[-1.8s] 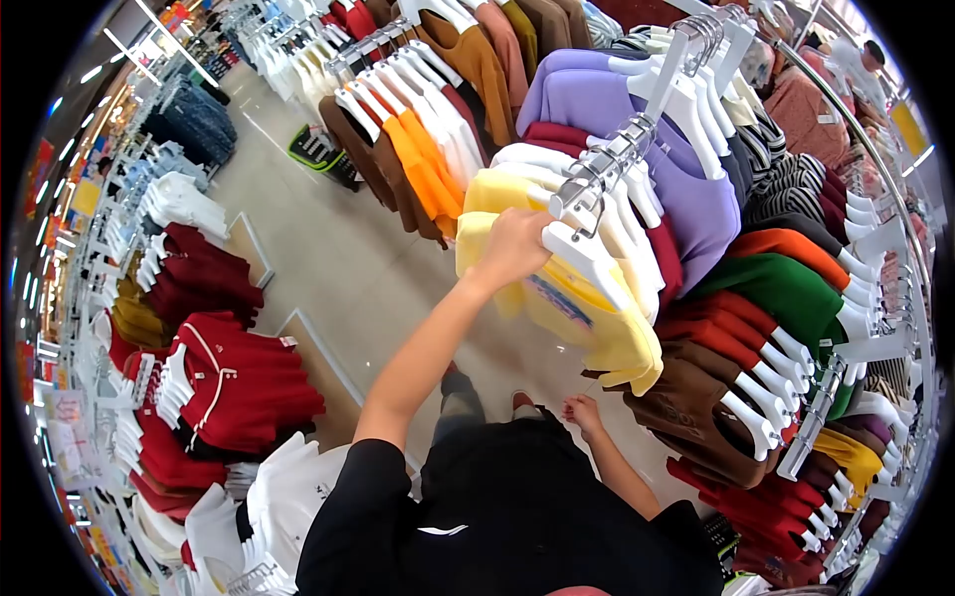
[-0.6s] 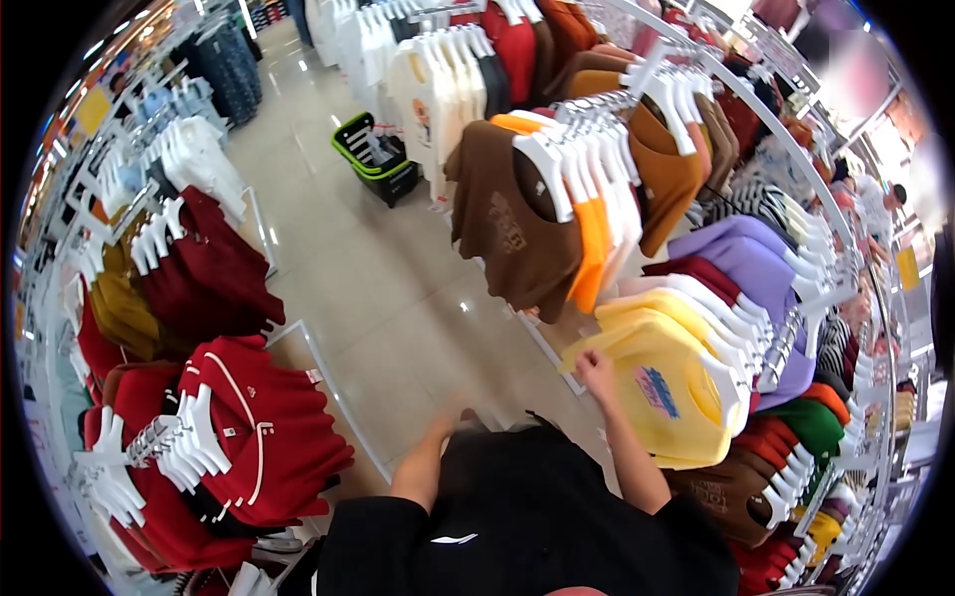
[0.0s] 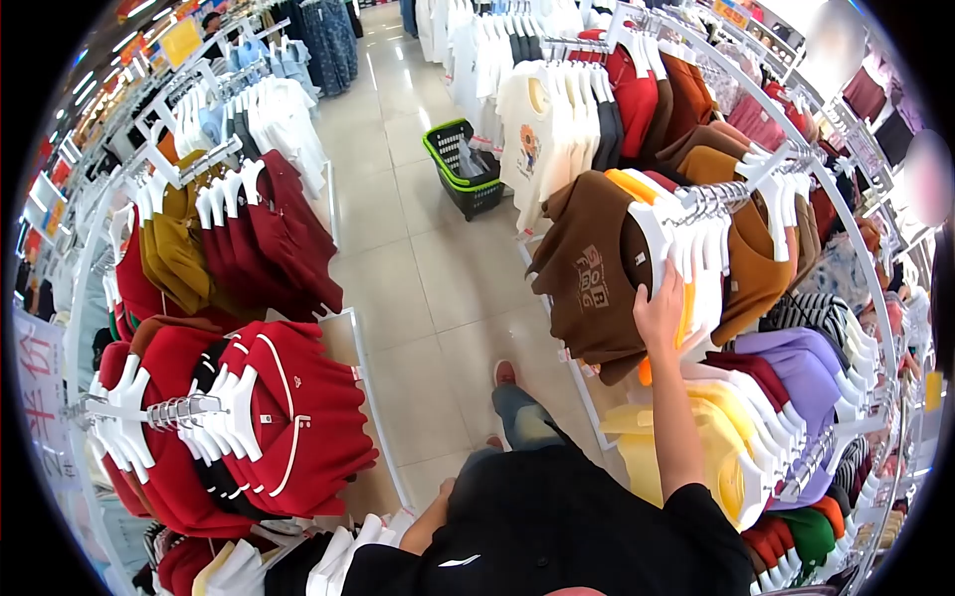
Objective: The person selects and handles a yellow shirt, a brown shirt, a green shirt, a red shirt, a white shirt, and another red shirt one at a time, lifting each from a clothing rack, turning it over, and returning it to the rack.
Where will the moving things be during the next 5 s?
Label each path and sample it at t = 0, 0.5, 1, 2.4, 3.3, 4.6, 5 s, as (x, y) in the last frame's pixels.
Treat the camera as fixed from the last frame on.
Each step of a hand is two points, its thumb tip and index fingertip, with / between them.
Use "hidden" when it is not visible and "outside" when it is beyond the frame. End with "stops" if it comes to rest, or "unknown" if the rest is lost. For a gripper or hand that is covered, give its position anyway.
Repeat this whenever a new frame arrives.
brown printed T-shirt on a white hanger: (592, 277) (603, 273) (518, 274) (404, 196) (416, 182) (371, 104) (378, 96)
left hand: (464, 481)/(458, 486) (458, 388)/(455, 391) (530, 254)/(522, 237) (356, 118)/(339, 129) (372, 66)/(356, 65) (368, 23)/(384, 18) (377, 15)/(386, 13)
right hand: (645, 287)/(668, 261) (645, 276)/(651, 264) (582, 268)/(575, 257) (480, 210)/(460, 227) (440, 219)/(440, 219) (412, 133)/(406, 142) (411, 128)/(408, 138)

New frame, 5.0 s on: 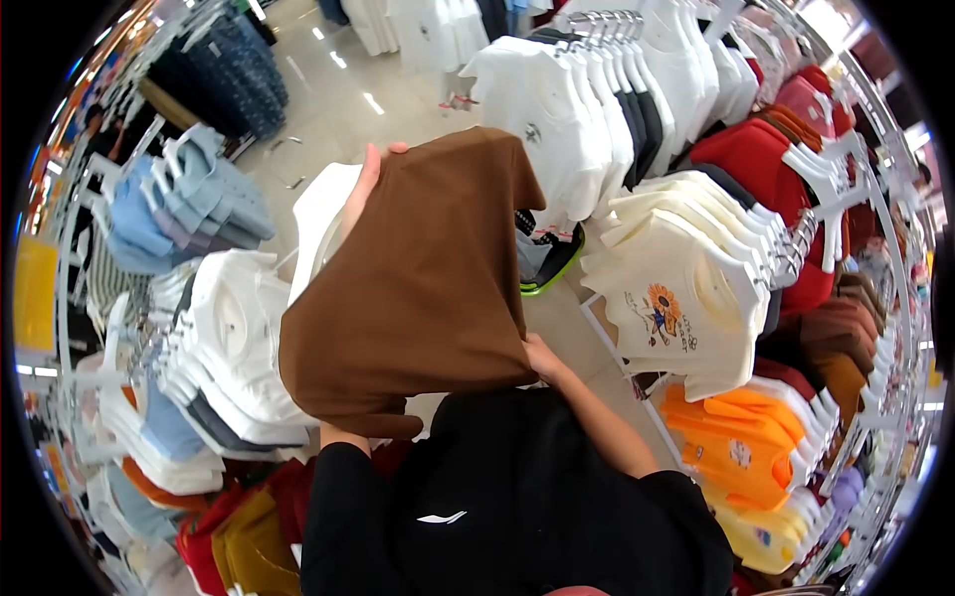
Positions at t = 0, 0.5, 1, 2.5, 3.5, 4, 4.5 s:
brown printed T-shirt on a white hanger: (418, 283) (548, 351) (550, 266) (622, 397) (698, 554) (714, 591) outside
left hand: (370, 149)/(407, 147) (600, 174)/(578, 166) (543, 156)/(533, 139) (684, 375)/(693, 364) (712, 547)/(718, 544) (727, 548)/(714, 550) (727, 589)/(717, 593)
right hand: (506, 336)/(497, 338) (540, 344)/(531, 345) (617, 355)/(572, 359) (641, 413)/(657, 408) (693, 566)/(700, 569) outside outside

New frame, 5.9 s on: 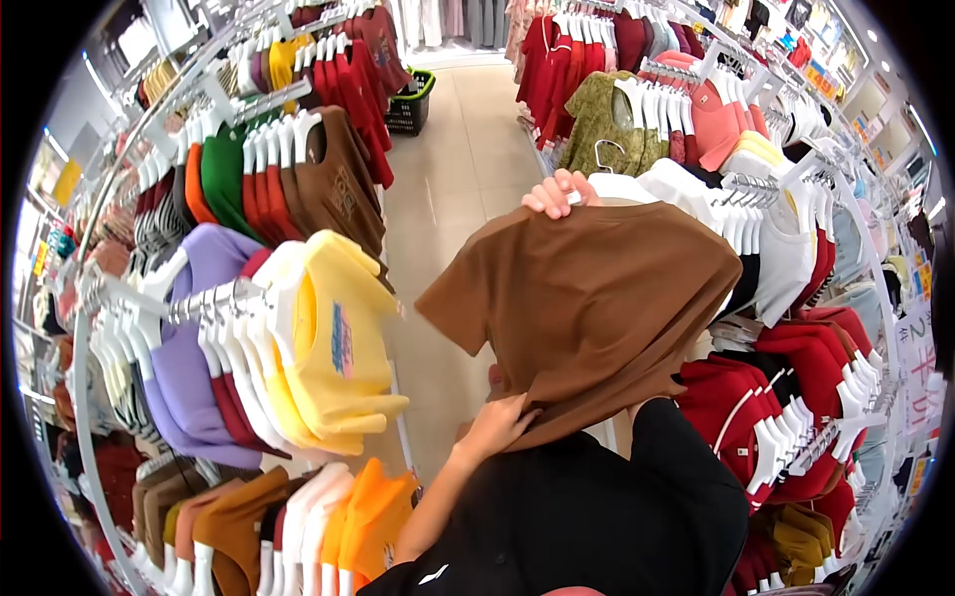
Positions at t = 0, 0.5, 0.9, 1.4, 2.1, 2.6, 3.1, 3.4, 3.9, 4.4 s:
brown printed T-shirt on a white hanger: (589, 313) (581, 274) (478, 247) (402, 180) (359, 188) stops
green patterned shirt on a white hanger: (600, 127) (600, 127) (600, 127) (600, 127) (600, 127) (600, 127) (601, 120) (600, 123) (603, 127) (578, 97)
left hand: (536, 411)/(533, 401) (518, 329)/(512, 323) (399, 208)/(429, 214) (362, 156)/(345, 156) (334, 172)/(319, 167) (338, 130)/(324, 123) (519, 103)/(522, 99) (514, 119)/(514, 118) (524, 114)/(526, 114) (517, 80)/(521, 67)
right hand: (572, 174)/(570, 189) (519, 143)/(526, 150) (483, 154)/(481, 143) (390, 113)/(387, 106) (338, 119)/(338, 113) (508, 140)/(510, 135) (626, 108)/(644, 103) (625, 112)/(634, 113) (632, 111)/(642, 114) (591, 84)/(593, 75)

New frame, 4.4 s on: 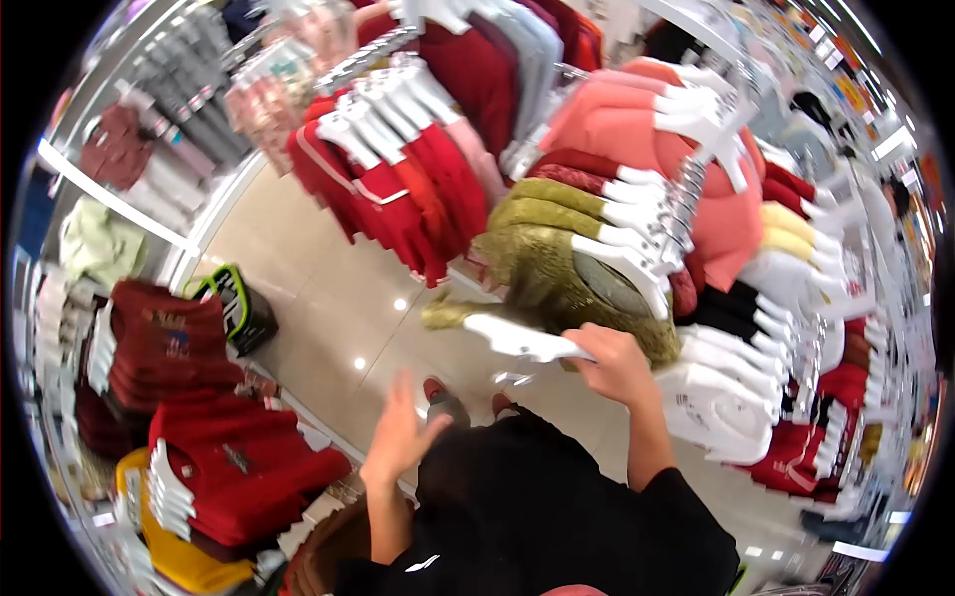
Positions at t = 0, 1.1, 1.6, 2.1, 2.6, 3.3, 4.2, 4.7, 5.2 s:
green patterned shirt on a white hanger: (515, 316) (545, 381) (526, 350) (488, 396) (313, 414) (239, 345) (229, 331) (178, 242) (191, 226)
left hand: (443, 418)/(411, 373) (481, 353)/(476, 332) (462, 311)/(447, 284) (381, 336)/(363, 356) (197, 390)/(209, 356) (127, 286)/(139, 273) (128, 240)/(122, 258) (120, 191)/(110, 209) (140, 210)/(132, 224)
right hand: (576, 358)/(569, 339) (570, 429)/(575, 396) (607, 400)/(595, 397) (566, 432)/(554, 417) (464, 423)/(449, 364) (348, 393)/(341, 376) (302, 321)/(295, 300) (261, 246)/(250, 265) (252, 238)/(253, 245)

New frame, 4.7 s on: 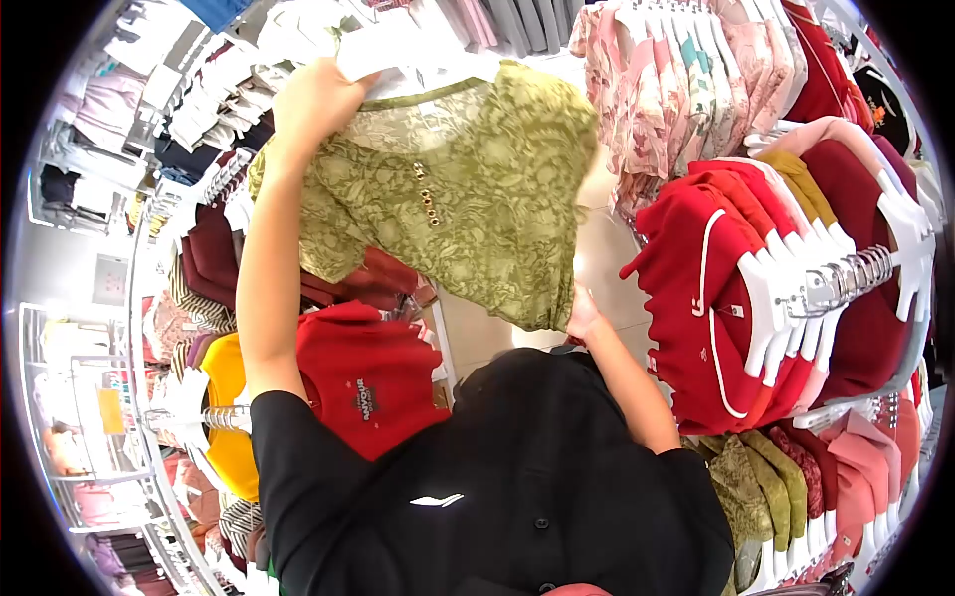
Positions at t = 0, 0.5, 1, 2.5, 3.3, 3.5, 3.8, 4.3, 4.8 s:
green patterned shirt on a white hanger: (455, 201) (478, 163) (482, 112) (627, 80) (642, 102) stops
red shirt with white collar trim on a white hanger: (694, 305) (694, 305) (694, 305) (694, 305) (712, 296) (717, 322) (692, 387) (641, 311) (599, 277)
left hand: (384, 70)/(350, 83) (402, 85)/(378, 92) (424, 54)/(417, 54) (608, 35)/(616, 23) (607, 242)/(613, 238) (650, 270)/(668, 264) (684, 364)/(748, 355) (654, 241)/(665, 266) (650, 208)/(654, 224)
right hand: (558, 267)/(529, 273) (560, 262)/(549, 257) (551, 197)/(536, 200) (590, 249)/(586, 251) (748, 334)/(764, 338) (762, 372)/(772, 380) (704, 407)/(704, 431) (611, 378)/(656, 416) (527, 325)/(545, 348)

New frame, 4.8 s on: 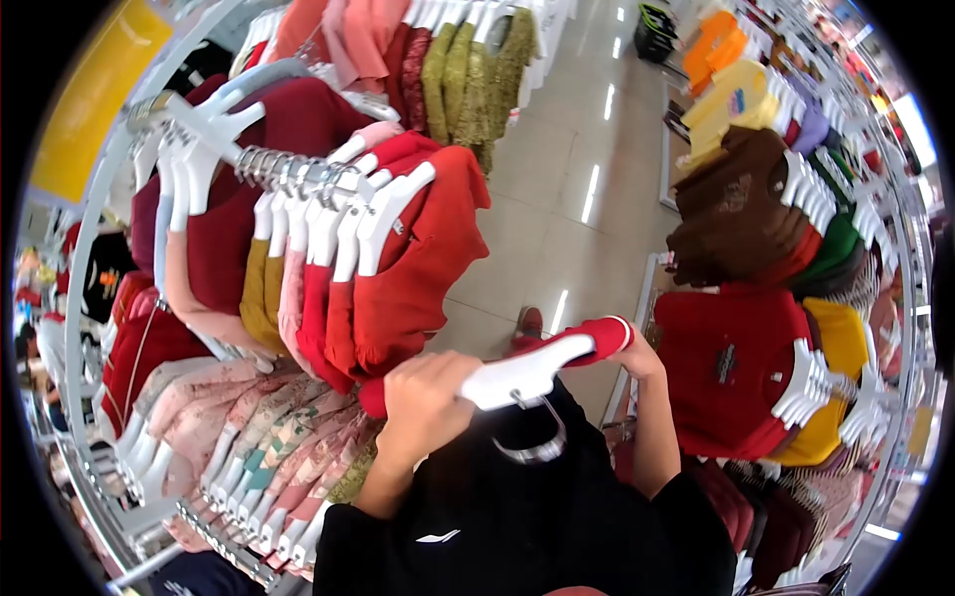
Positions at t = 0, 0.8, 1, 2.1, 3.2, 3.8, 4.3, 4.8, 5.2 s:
red shirt with white collar trim on a white hanger: (515, 358) (625, 336) (603, 282) (656, 214) (672, 98) (671, 68) (667, 83) (666, 67) (665, 59)
left hand: (459, 385)/(472, 369) (574, 284)/(559, 252) (592, 201)/(575, 173) (653, 131)/(643, 118) (667, 33)/(663, 23) outside (694, 6)/(689, 10) (700, 4)/(695, 8) outside
right hand: (596, 355)/(590, 328) (669, 262)/(606, 269) (618, 246)/(571, 258) (728, 255)/(701, 235) (697, 162)/(700, 160) (718, 123)/(697, 120) (660, 96)/(673, 91) (637, 104)/(628, 112) (656, 106)/(648, 112)

